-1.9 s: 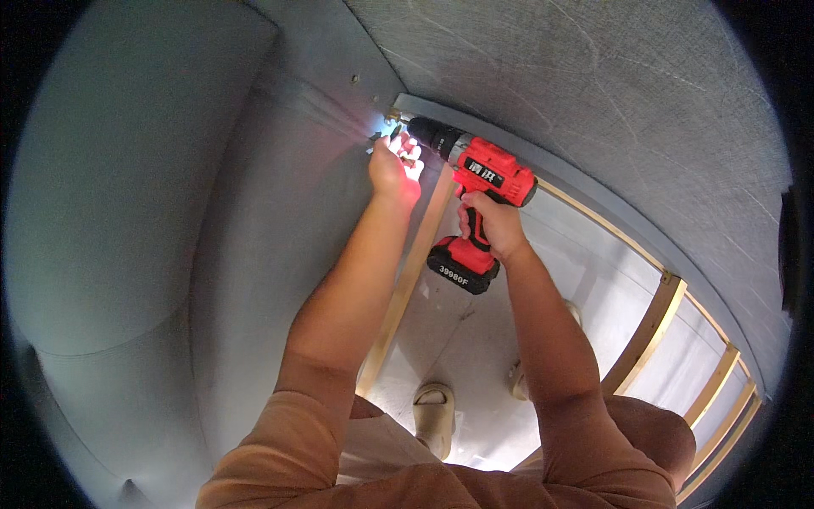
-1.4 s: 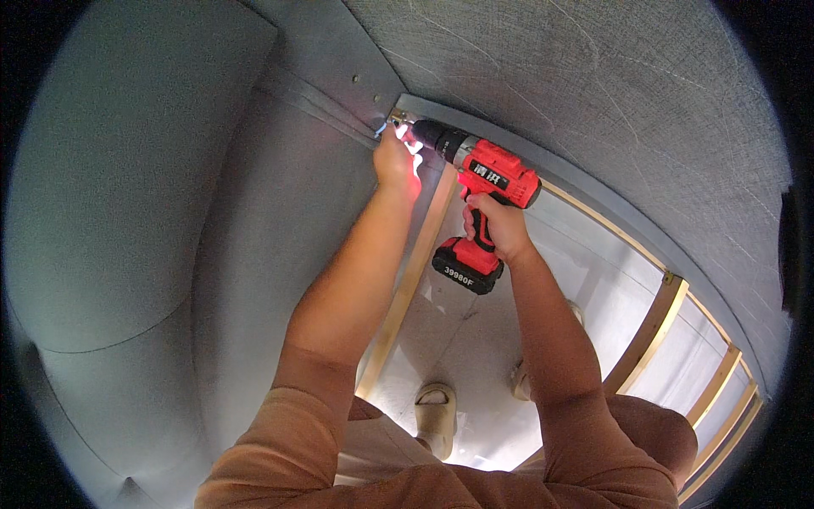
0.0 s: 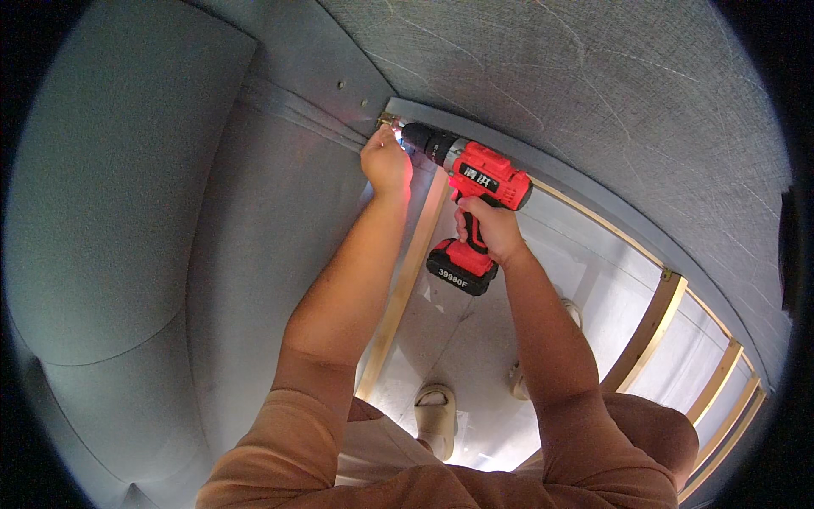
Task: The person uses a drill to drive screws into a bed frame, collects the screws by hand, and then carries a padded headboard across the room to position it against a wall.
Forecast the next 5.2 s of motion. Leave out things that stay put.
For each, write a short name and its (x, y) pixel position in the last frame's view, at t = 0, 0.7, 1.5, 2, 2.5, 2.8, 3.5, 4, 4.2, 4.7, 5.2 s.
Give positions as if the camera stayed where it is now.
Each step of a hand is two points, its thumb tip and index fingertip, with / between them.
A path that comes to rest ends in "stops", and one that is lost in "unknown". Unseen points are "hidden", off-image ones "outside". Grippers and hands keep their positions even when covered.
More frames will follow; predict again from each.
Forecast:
red and black cordless drill: (481, 177) (482, 178) (488, 177) (485, 179) (484, 191) (473, 266) (439, 302) (427, 312) stops
left hand: (385, 126)/(395, 127) (384, 128)/(394, 130) (401, 124)/(405, 130) (411, 179)/(416, 188) (420, 159)/(430, 160) (395, 184)/(406, 184) (451, 246)/(458, 239) (489, 252)/(490, 243) (447, 213)/(446, 204) (379, 130)/(389, 135) (390, 145)/(391, 144)
right hand: (462, 200)/(458, 205) (461, 201)/(456, 208) (470, 202)/(468, 203) (472, 206)/(471, 207) (479, 224)/(477, 222) (475, 274)/(477, 252) (460, 310)/(464, 282) (534, 237)/(531, 208) (529, 203)/(527, 149) (504, 176)/(511, 157) (507, 181)/(515, 158)

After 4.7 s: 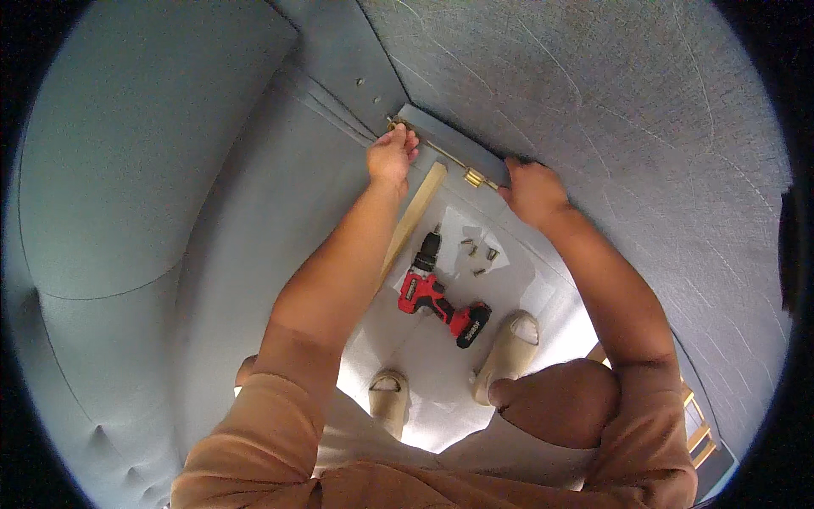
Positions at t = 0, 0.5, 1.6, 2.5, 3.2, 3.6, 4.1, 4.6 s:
handful of brass screws: (478, 253) (478, 253) (478, 253) (478, 253) (470, 242) (465, 237) (441, 246) (425, 238)
left hand: (400, 126)/(407, 131) (406, 140)/(407, 140) (381, 227)/(379, 197) (478, 251)/(479, 238) (471, 243)/(472, 235) (458, 219)/(469, 224) (434, 224)/(448, 229) (416, 215)/(429, 223)
right hand: (504, 189)/(513, 173) (506, 194)/(517, 175) (511, 198)/(517, 180) (510, 250)/(489, 226) (495, 260)/(498, 254) (474, 247)/(478, 243) (465, 262)/(468, 253) (458, 236)/(462, 230)

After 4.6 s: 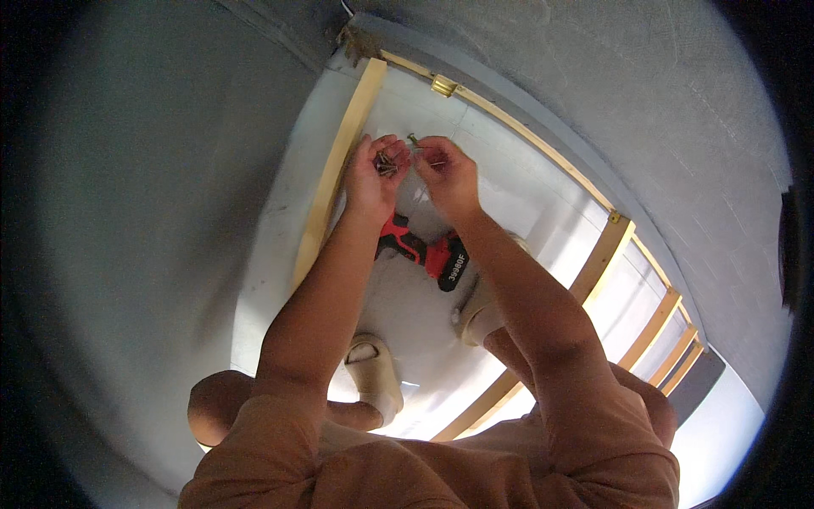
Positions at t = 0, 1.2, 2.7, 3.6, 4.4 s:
handful of brass screws: (384, 163) (455, 244) hidden (584, 460) hidden
left hand: (368, 136)/(387, 143) (441, 180)/(467, 181) (526, 367)/(515, 358) (592, 436)/(588, 433) unknown
right hand: (425, 156)/(428, 149) (495, 165)/(488, 161) (448, 383)/(455, 371) (573, 455)/(600, 432) unknown

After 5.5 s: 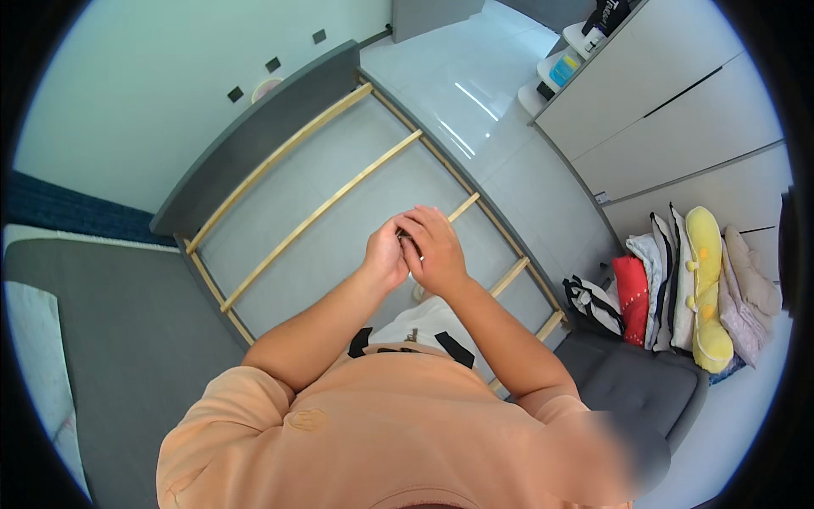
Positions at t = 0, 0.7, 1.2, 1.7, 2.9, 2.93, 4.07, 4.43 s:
handful of brass screws: (403, 235) (482, 99) (453, 16) outside outside outside outside outside
left hand: (397, 215)/(416, 214) (489, 89)/(493, 90) (447, 8)/(461, 12) outside outside outside outside outside
right hand: (408, 240)/(403, 220) (484, 104)/(491, 80) (468, 23)/(473, 11) outside outside outside outside outside

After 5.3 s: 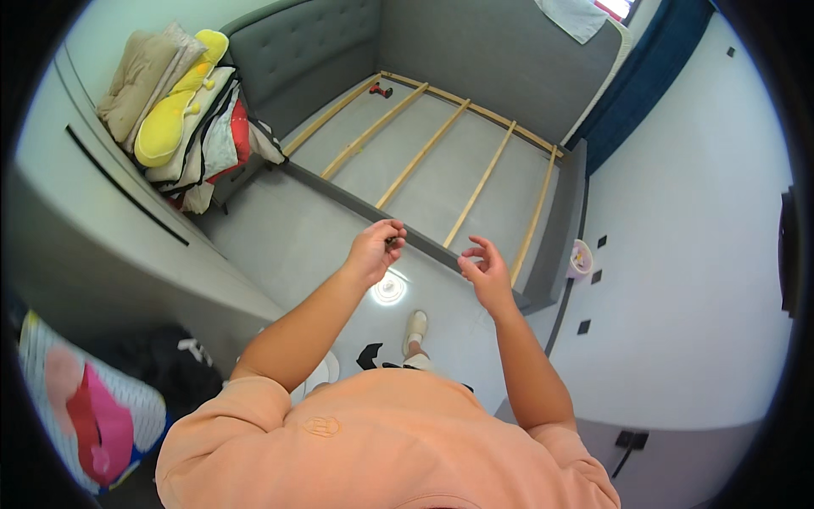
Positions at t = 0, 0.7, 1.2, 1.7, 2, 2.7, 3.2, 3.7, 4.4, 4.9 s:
red and black cordless drill: (378, 90) (378, 90) (378, 90) (378, 90) (378, 90) (378, 90) (378, 90) (375, 94) (391, 57) (390, 29)
long wooden bed slat: (329, 113) (329, 113) (329, 113) (329, 113) (329, 113) (329, 113) (345, 117) (346, 119) (361, 86) (340, 51)
handful of brass screws: (392, 242) (314, 108) (307, 75) (340, 46) (350, 46) hidden hidden hidden hidden hidden
left hand: (392, 228)/(398, 226) (313, 99)/(320, 100) (308, 66)/(310, 70) (340, 41)/(342, 43) (349, 42)/(352, 43) (354, 69)/(358, 70) (348, 110)/(340, 112) (348, 113)/(341, 115) (360, 81)/(352, 84) (352, 50)/(344, 55)
right hand: (459, 261)/(469, 239) (364, 101)/(369, 88) (367, 77)/(375, 70) (379, 55)/(385, 52) (392, 50)/(398, 49) (379, 70)/(383, 69) (378, 102)/(380, 97) (381, 105)/(384, 102) (396, 68)/(398, 68) (398, 40)/(391, 38)

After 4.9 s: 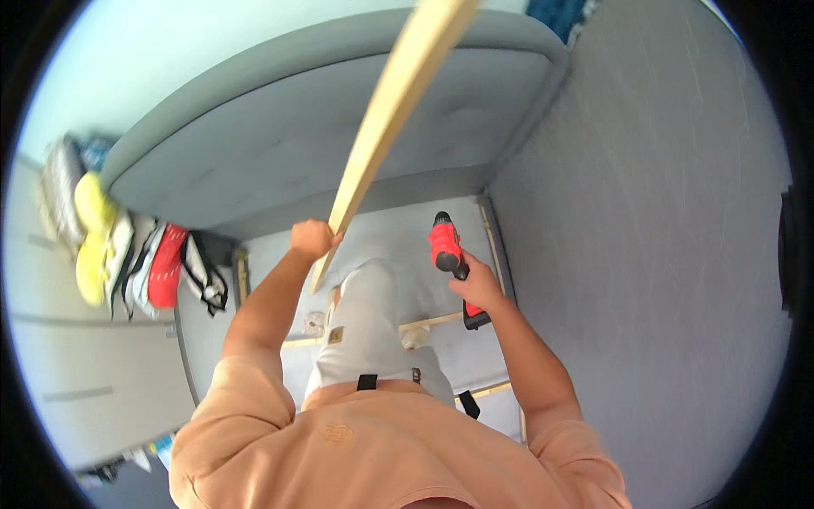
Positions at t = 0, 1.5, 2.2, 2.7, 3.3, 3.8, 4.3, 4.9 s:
red and black cordless drill: (446, 249) (181, 359) (139, 438) (144, 483) (145, 507) (133, 503) (124, 493) (106, 466)
long wooden bed slat: (348, 197) (176, 445) outside outside outside outside (140, 507) (111, 471)
left hand: (344, 233)/(322, 238) (155, 465)/(172, 468) outside outside outside outside (139, 508)/outside (111, 475)/(117, 480)
right hand: (451, 281)/(456, 247) (196, 364)/(190, 356) (145, 428)/(143, 429) (148, 473)/(146, 475) (148, 502)/(147, 500) (139, 501)/(139, 499) (131, 494)/(130, 491) (112, 469)/(111, 466)

